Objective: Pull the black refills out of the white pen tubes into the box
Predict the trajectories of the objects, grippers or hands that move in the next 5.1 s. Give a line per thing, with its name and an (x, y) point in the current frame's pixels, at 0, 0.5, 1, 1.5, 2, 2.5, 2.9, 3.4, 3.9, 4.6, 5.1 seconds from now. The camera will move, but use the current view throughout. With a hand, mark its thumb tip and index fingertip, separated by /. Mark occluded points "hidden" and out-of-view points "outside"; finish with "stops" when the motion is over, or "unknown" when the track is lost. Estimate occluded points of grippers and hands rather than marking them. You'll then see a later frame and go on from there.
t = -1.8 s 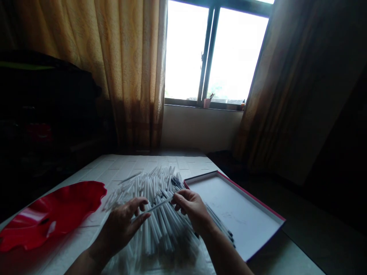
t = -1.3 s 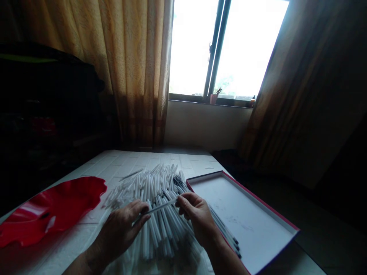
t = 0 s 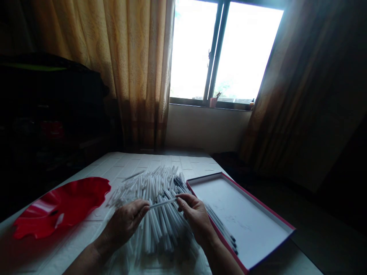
white pen tube: (162, 203) (162, 202) (162, 203) (162, 204) (163, 204) (163, 206) (163, 208) (165, 210) (143, 193) (157, 198) (165, 206)
black pen refill: hidden hidden hidden hidden hidden hidden hidden hidden (200, 187) (185, 196) hidden
left hand: (149, 207)/(150, 210) (148, 207)/(149, 211) (148, 207)/(149, 210) (149, 208)/(149, 211) (149, 209)/(149, 214) (150, 210)/(150, 217) (150, 212)/(150, 218) (151, 212)/(151, 218) (139, 197)/(138, 197) (144, 204)/(144, 203) (149, 210)/(150, 208)
right hand: (176, 197)/(174, 198) (174, 199)/(175, 197) (175, 199)/(175, 198) (175, 199)/(175, 197) (177, 197)/(176, 195) (202, 195)/(200, 196) (198, 194)/(194, 193) (178, 205)/(177, 212) (207, 184)/(204, 188) (193, 205)/(189, 201) (180, 198)/(177, 198)

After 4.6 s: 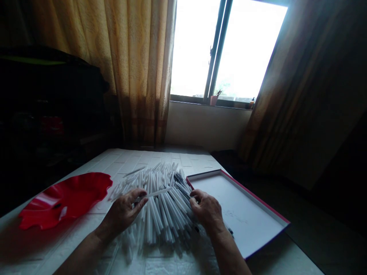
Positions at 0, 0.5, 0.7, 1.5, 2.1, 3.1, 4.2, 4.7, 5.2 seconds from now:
white pen tube: (158, 192) (166, 200) (164, 205) (171, 202) (178, 184) (175, 193) hidden hidden hidden
white pen tube: hidden hidden hidden hidden hidden hidden (218, 209) (153, 198) (156, 197)
left hand: (146, 198)/(145, 197) (150, 204)/(151, 202) (154, 207)/(156, 205) (155, 206)/(142, 223) (139, 194)/(140, 193) (137, 196)/(137, 200) (139, 196)/(139, 202) (148, 206)/(150, 195) (151, 204)/(150, 201)
right hand: (193, 199)/(188, 196) (181, 192)/(178, 192) (172, 198)/(173, 205) (179, 195)/(174, 199) (183, 192)/(180, 188) (184, 197)/(179, 196) (228, 211)/(224, 213) (160, 197)/(160, 198) (167, 188)/(167, 196)

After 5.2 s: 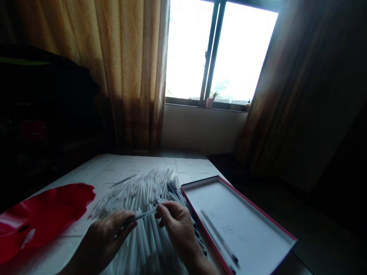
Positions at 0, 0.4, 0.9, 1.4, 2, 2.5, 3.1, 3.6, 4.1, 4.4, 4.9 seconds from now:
white pen tube: (143, 215) (145, 215) (144, 215) (145, 213) (147, 213) (147, 213) (147, 212) (146, 212) (147, 212) (148, 207) (147, 211)
left hand: (136, 224)/(137, 219) (135, 223)/(136, 228) (133, 222)/(131, 223) (134, 219)/(134, 218) (133, 218)/(134, 218) (134, 219)/(135, 217) (134, 218)/(136, 216) (136, 218)/(135, 214) (136, 218)/(135, 219) (133, 215)/(132, 221) (134, 219)/(135, 221)
right hand: (156, 205)/(156, 213) (155, 209)/(155, 207) (158, 207)/(159, 205) (161, 205)/(161, 204) (162, 205)/(162, 204) (163, 204)/(163, 203) (163, 203)/(163, 204) (163, 203)/(163, 203) (161, 205)/(161, 203) (176, 197)/(173, 195) (192, 204)/(188, 203)

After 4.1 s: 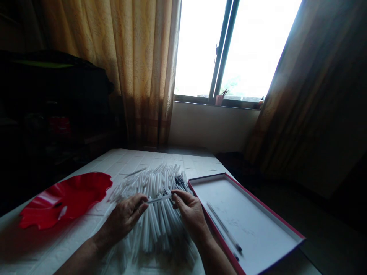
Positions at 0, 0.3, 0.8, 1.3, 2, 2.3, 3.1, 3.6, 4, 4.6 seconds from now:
white pen tube: (158, 199) (158, 195) (157, 199) (162, 202) (141, 188) (145, 188) (163, 202) (168, 202) (182, 180) (180, 192)
black pen refill: hidden hidden hidden hidden (191, 185) (185, 192) hidden hidden hidden hidden
left hand: (148, 204)/(147, 205) (145, 201)/(144, 206) (146, 204)/(147, 206) (148, 206)/(149, 207) (137, 193)/(136, 193) (138, 195)/(139, 194) (152, 208)/(154, 208) (152, 209)/(140, 225) (140, 193)/(139, 202) (139, 201)/(141, 200)
right hand: (171, 193)/(170, 193) (184, 188)/(181, 187) (198, 196)/(195, 196) (177, 196)/(173, 200) (202, 185)/(201, 187) (193, 198)/(190, 200) (176, 192)/(173, 198) (185, 187)/(180, 195) (196, 184)/(194, 184) (188, 199)/(184, 198)

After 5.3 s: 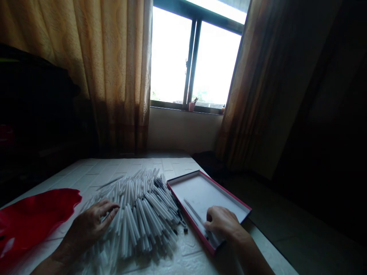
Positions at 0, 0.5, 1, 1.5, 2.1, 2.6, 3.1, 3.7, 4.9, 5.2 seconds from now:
white pen tube: (196, 215) (154, 199) (138, 199) (143, 196) (137, 202) (135, 201) (134, 201) (135, 201) (134, 206) (137, 207)
left hand: (117, 209)/(118, 209) (122, 212)/(120, 194) (119, 217)/(119, 208) unknown
right hand: (209, 225)/(206, 224) (170, 196)/(167, 198) (145, 191)/(144, 200) (146, 194)/(143, 193) (147, 194)/(146, 194) (150, 194)/(149, 194) (149, 195)/(148, 194) (149, 194)/(149, 193) (170, 193)/(167, 193) (154, 198)/(153, 201)

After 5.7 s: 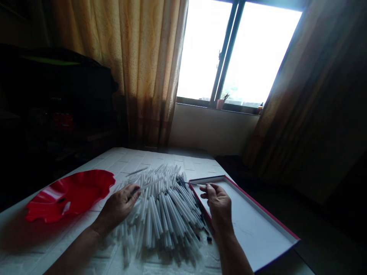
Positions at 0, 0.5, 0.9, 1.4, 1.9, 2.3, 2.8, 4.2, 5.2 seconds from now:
white pen tube: (145, 186) (155, 190) (166, 200) (167, 205) (178, 184) (178, 193) hidden hidden hidden
white pen tube: hidden hidden hidden hidden hidden hidden hidden (215, 211) (164, 204)
white pen tube: hidden hidden hidden hidden hidden hidden hidden (213, 201) (215, 194)
black pen refill: (196, 184) (186, 195) hidden hidden hidden hidden hidden hidden hidden
left hand: (140, 192)/(141, 192) (144, 196)/(146, 194) (150, 205)/(155, 202) (156, 210)/(144, 222) (144, 192)/(144, 195) (143, 199)/(145, 197) (141, 194)/(141, 194) (145, 195)/(144, 193) (148, 206)/(148, 201)
right hand: (206, 183)/(204, 187) (194, 207)/(190, 207) (180, 194)/(176, 199) (177, 194)/(177, 203) (187, 191)/(183, 187) (185, 197)/(181, 196) (199, 206)/(194, 204) (221, 212)/(220, 214) (179, 204)/(178, 207)

